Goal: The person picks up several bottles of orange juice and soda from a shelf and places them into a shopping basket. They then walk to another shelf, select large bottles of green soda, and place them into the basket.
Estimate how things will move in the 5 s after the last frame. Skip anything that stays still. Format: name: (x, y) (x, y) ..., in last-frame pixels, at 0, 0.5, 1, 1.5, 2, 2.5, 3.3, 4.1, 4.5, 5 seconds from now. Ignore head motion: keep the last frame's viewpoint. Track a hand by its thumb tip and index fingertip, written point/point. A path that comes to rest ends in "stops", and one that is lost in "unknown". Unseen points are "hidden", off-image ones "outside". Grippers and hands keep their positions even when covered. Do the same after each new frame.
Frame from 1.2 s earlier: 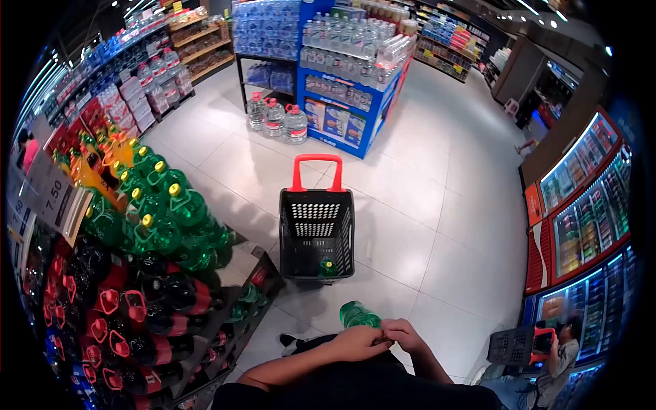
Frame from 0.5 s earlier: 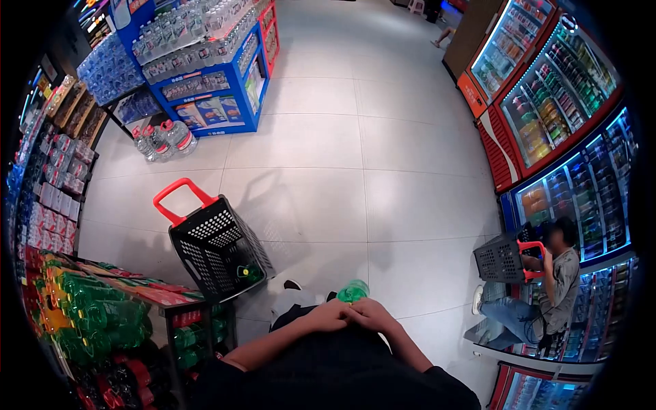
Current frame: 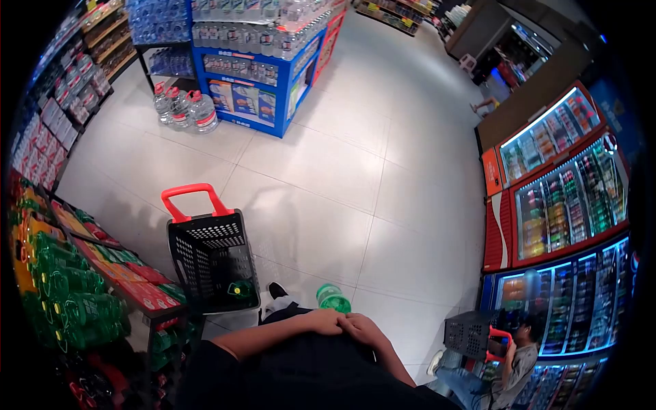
large green soda bottle with yellow cap: (333, 300) (287, 250) (273, 201) (238, 218) (226, 255) (218, 254) (237, 255) (237, 271) stops
left hand: (339, 330)/(341, 327) (299, 260)/(300, 257) (283, 198)/(283, 198) (242, 203)/(242, 207) (222, 243)/(224, 249) (212, 241)/(214, 245) (235, 252)/(235, 252) (231, 268)/(231, 270) (230, 271)/(227, 276) (240, 279)/(243, 281)
right hand: (341, 320)/(341, 324) (291, 250)/(298, 259) (275, 193)/(284, 198) (235, 203)/(244, 202) (215, 249)/(226, 245) (205, 244)/(213, 242) (232, 253)/(239, 250) (229, 267)/(232, 266) (228, 263)/(231, 260) (226, 258)/(229, 256)

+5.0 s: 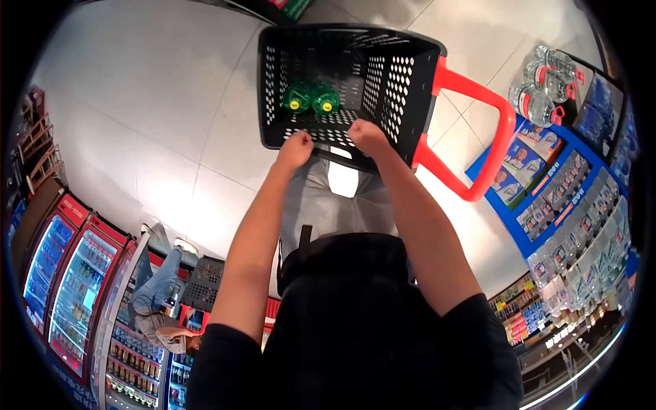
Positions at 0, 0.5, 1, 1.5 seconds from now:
left hand: (310, 141)/(307, 142) (256, 189)/(253, 186) (331, 246)/(323, 233) (262, 244)/(263, 243)
right hand: (350, 130)/(352, 130) (381, 188)/(379, 189) (408, 241)/(405, 245) (385, 205)/(382, 199)

